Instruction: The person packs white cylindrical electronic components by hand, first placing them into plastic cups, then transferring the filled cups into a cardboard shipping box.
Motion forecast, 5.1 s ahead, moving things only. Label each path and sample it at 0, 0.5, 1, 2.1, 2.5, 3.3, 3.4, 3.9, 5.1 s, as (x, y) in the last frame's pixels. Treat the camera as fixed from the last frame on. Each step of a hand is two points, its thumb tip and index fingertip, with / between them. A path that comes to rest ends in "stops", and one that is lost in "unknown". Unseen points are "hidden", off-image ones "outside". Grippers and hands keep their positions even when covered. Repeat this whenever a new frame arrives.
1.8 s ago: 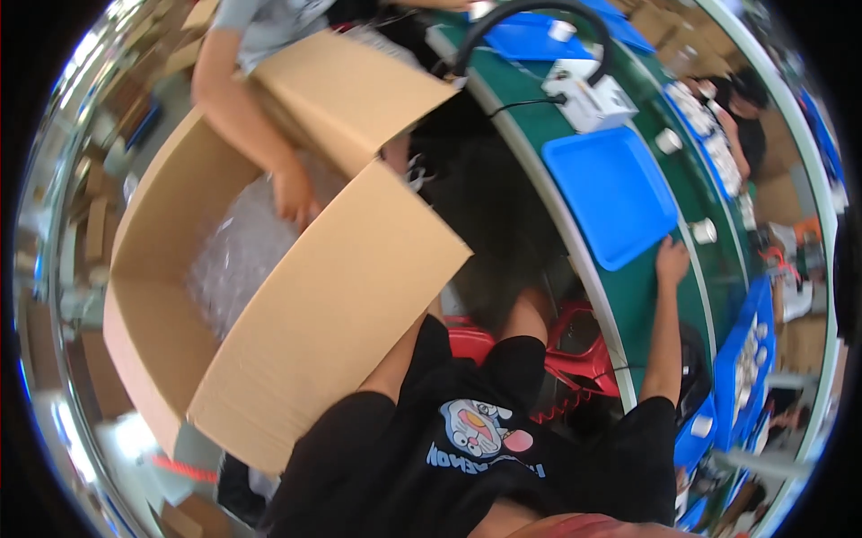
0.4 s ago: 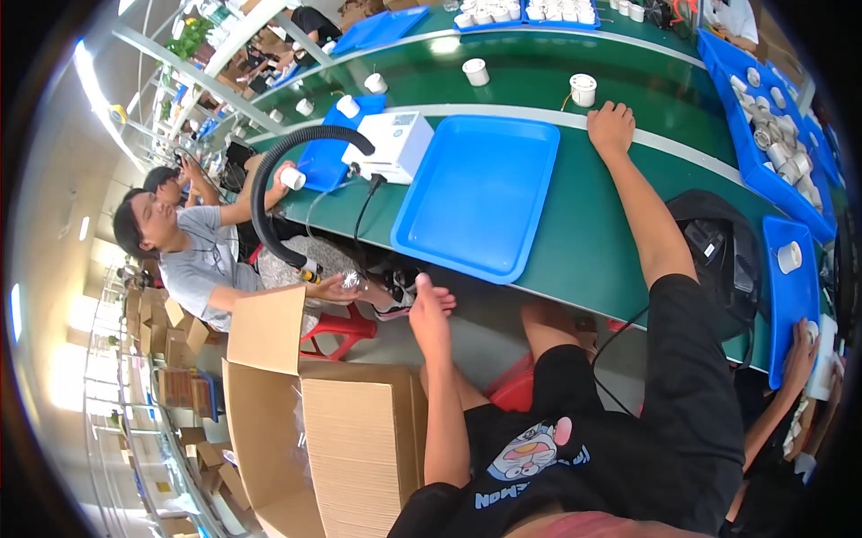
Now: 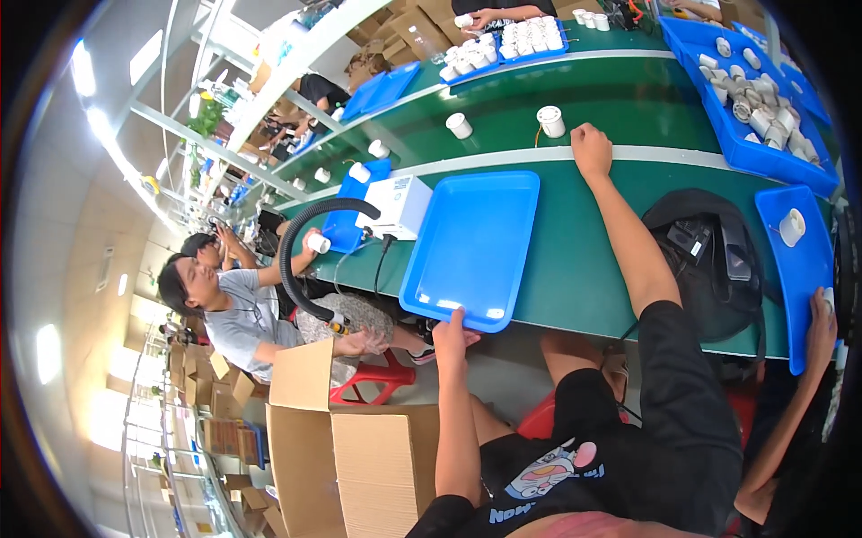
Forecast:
empty blue plastic tray: (471, 249) (469, 202) (486, 76) (617, 86) (597, 93) stops
white cylindrical component with wires: (551, 122) (551, 122) (551, 122) (551, 122) (551, 122) (513, 124) (508, 126) (517, 117) (640, 109)
left hand: (462, 306)/(472, 318) (427, 272)/(435, 269) (464, 220)/(456, 219) (501, 239)/(476, 231) stops
right hand: (580, 130)/(584, 134) (543, 91)/(557, 131) (567, 93)/(563, 98) (606, 104)/(607, 102) (579, 112)/(579, 121) (517, 131)/(537, 110) (515, 134)/(533, 112) (519, 126)/(534, 105) (605, 120)/(620, 123)

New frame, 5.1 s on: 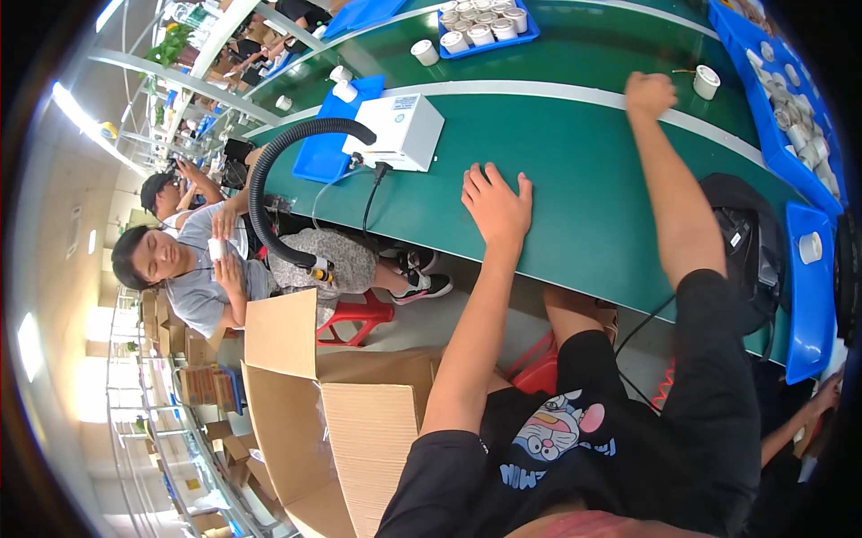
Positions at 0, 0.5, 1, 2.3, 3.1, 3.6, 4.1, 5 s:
blue tray of white components: (486, 26) (478, 25) (491, 33) (519, 178) (533, 165) stops
white cylindrical component with wires: hidden (509, 21) (509, 21) (509, 21) (580, 167) (480, 358) (527, 297) (632, 247)
right hand: (636, 76)/(650, 83) (510, 52)/(509, 45) (529, 57)/(530, 56) (554, 206)/(565, 169) (551, 201)/(566, 170) (470, 332)/(463, 342) (539, 286)/(530, 285) (662, 299)/(660, 287)

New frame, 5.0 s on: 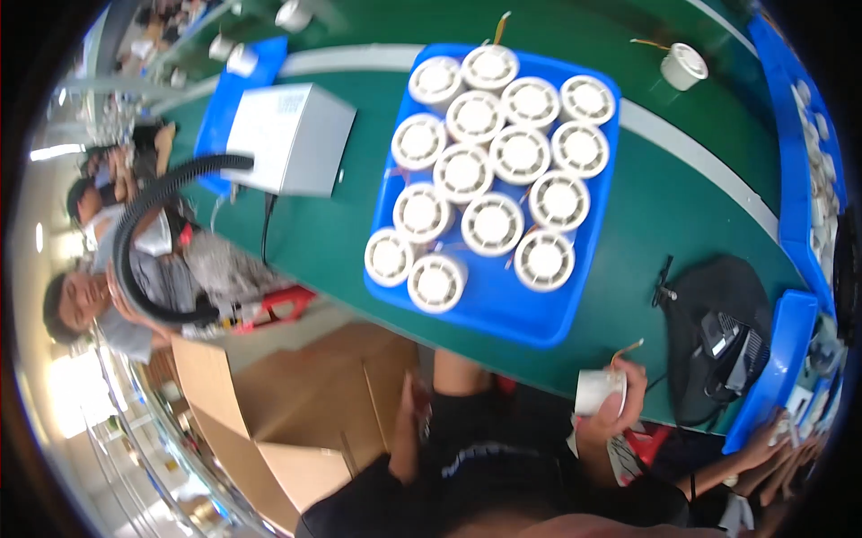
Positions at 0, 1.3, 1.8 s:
white cylindrical component with wires: (599, 393) (637, 333) (616, 325)
clear plastic cup: hidden (422, 324) (340, 299)
left hand: (410, 374)/(422, 383) (432, 320)/(430, 318) (322, 304)/(341, 290)
right hand: (618, 395)/(620, 362) (665, 331)/(647, 304) (639, 320)/(627, 302)

